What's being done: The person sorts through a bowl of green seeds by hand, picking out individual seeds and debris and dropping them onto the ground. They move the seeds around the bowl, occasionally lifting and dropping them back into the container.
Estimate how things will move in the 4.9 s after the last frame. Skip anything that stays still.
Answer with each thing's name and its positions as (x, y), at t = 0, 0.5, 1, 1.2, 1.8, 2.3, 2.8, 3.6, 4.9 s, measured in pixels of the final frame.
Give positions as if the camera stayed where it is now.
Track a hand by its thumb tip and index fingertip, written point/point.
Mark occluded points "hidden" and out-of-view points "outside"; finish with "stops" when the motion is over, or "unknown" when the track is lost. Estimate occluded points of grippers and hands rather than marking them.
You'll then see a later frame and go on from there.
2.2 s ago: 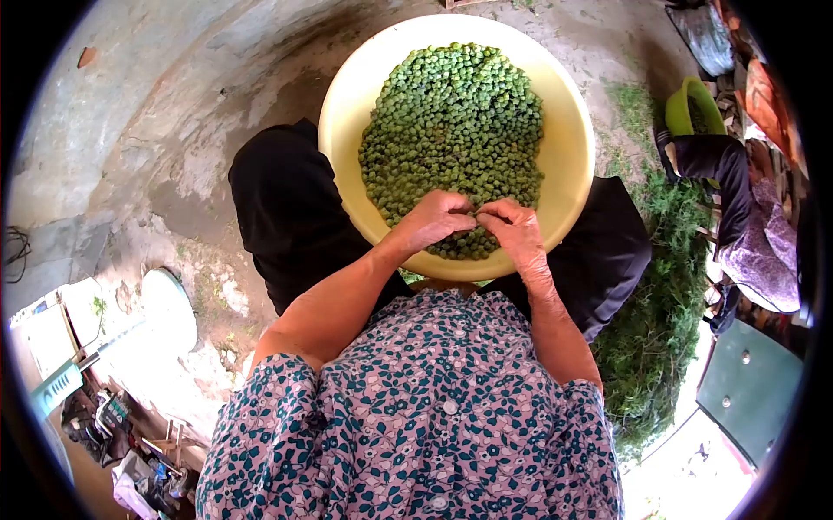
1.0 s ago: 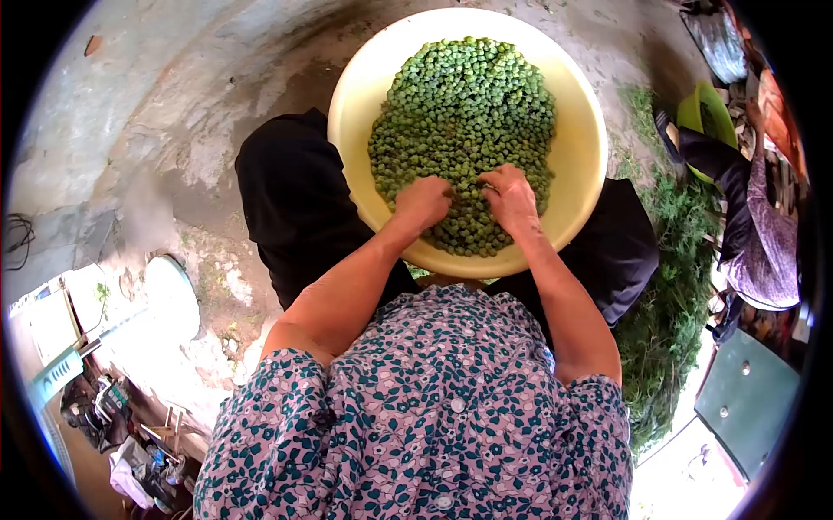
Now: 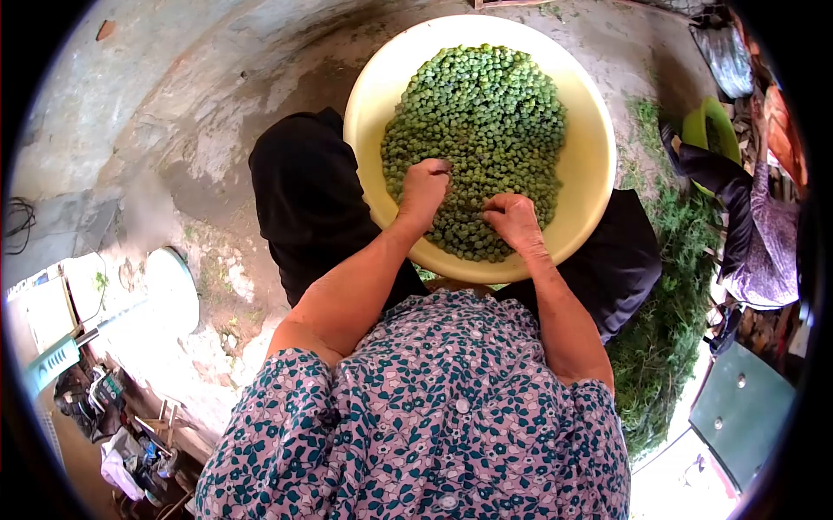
left hand: (450, 177)/(454, 170) (431, 169)/(435, 160) (428, 168)/(435, 159) (435, 168)/(438, 159) (442, 169)/(445, 162) (450, 172)/(452, 168) (451, 171)/(453, 167) (486, 183)/(489, 181) (448, 214)/(454, 213)
right hand: (488, 210)/(488, 202) (507, 192)/(505, 187) (503, 190)/(506, 184) (491, 191)/(493, 187) (496, 189)/(493, 185) (495, 191)/(482, 189) (492, 191)/(484, 189) (493, 182)/(491, 181) (631, 170)/(628, 160)

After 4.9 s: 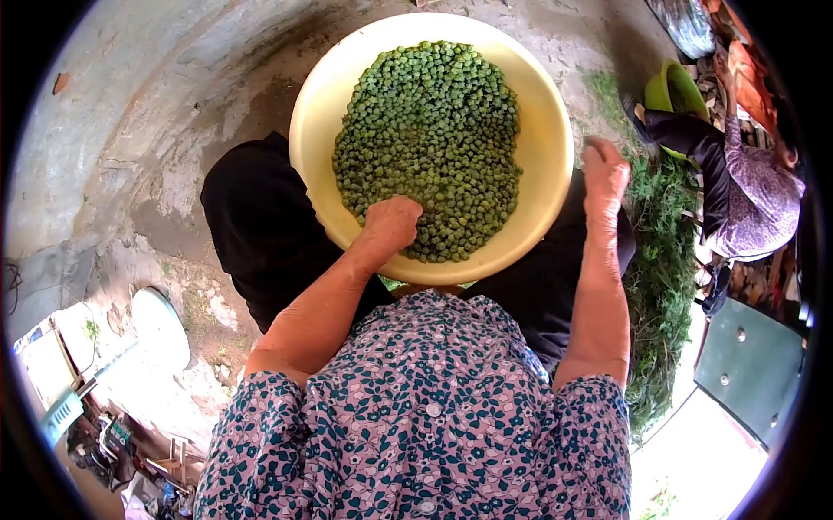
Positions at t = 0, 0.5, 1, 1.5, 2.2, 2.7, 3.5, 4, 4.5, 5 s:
left hand: (405, 223)/(411, 221) (402, 137)/(409, 117) (328, 10)/(333, 9) outside outside outside outside outside (419, 39)/(423, 43) (441, 71)/(447, 77)
right hand: (590, 149)/(586, 140) (495, 158)/(490, 153) (444, 168)/(440, 163) (424, 150)/(429, 137) (435, 137)/(455, 123) (410, 172)/(418, 158) (453, 131)/(443, 123) (450, 131)/(446, 129) (468, 120)/(465, 118) (529, 101)/(524, 101)

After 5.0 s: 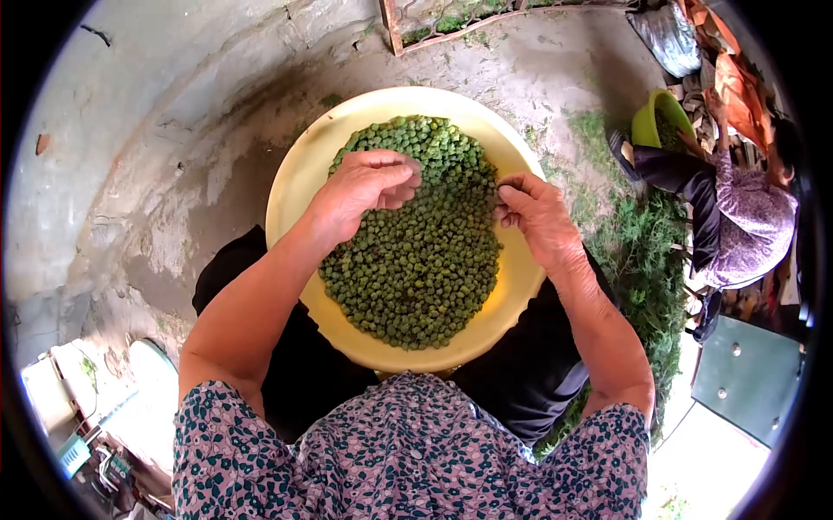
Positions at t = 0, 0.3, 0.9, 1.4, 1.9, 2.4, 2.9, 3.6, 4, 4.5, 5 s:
left hand: (408, 166)/(415, 168) (389, 141)/(398, 143) (345, 98)/(354, 104) (335, 85)/(343, 86) (332, 81)/(340, 80) (331, 79)/(340, 79) (337, 80)/(347, 77) (337, 79)/(347, 77) (340, 78)/(350, 76) (347, 100)/(354, 100) (384, 212)/(383, 208)
right hand: (500, 189)/(496, 187) (479, 189)/(475, 188) (407, 245)/(405, 242) (404, 243)/(401, 236) (406, 226)/(404, 210) (408, 226)/(402, 209) (365, 259)/(362, 234) (408, 249)/(402, 234) (408, 226)/(406, 194) (429, 293)/(421, 288) (510, 194)/(507, 175)

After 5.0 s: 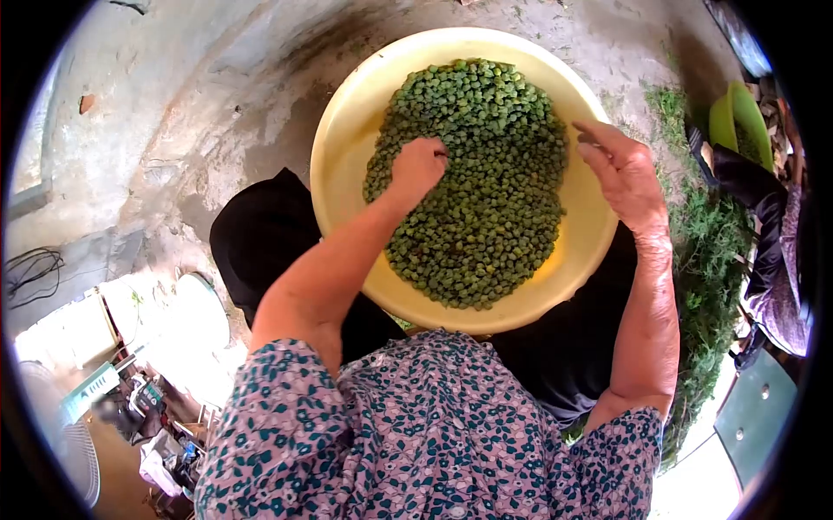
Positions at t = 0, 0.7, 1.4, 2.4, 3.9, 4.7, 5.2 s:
pile of green seeds: (470, 181) (468, 180) (464, 182) (527, 195) (472, 182) stops
left hand: (443, 160)/(443, 155) (450, 171)/(448, 163) (446, 165)/(443, 160) (557, 152)/(559, 156) (500, 125)/(478, 124) (484, 121)/(466, 114) (455, 135)/(455, 132)
right hand: (579, 154)/(577, 133) (611, 150)/(609, 126) (593, 140)/(590, 121) (574, 164)/(564, 148) (687, 143)/(679, 133) (680, 139)/(671, 129) (680, 139)/(668, 125)

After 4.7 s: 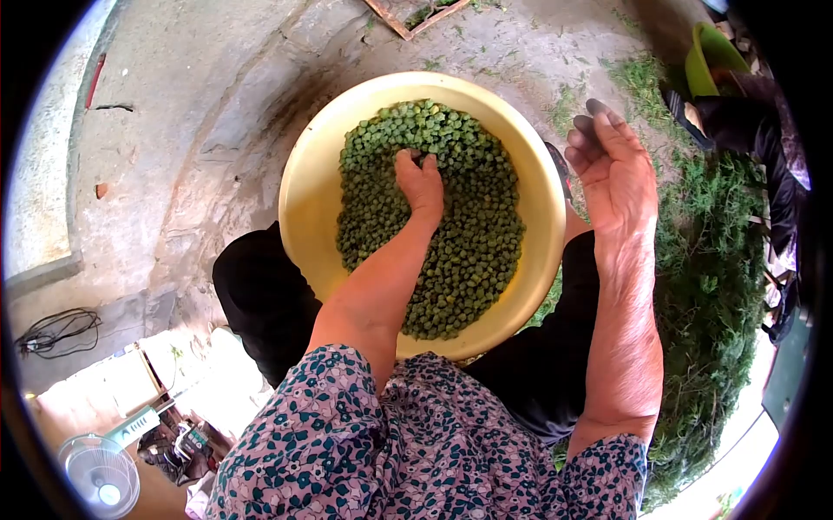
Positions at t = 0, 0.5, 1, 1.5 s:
left hand: (431, 156)/(415, 154) (409, 177)/(411, 172) (422, 178)/(417, 174) (421, 174)/(414, 174)

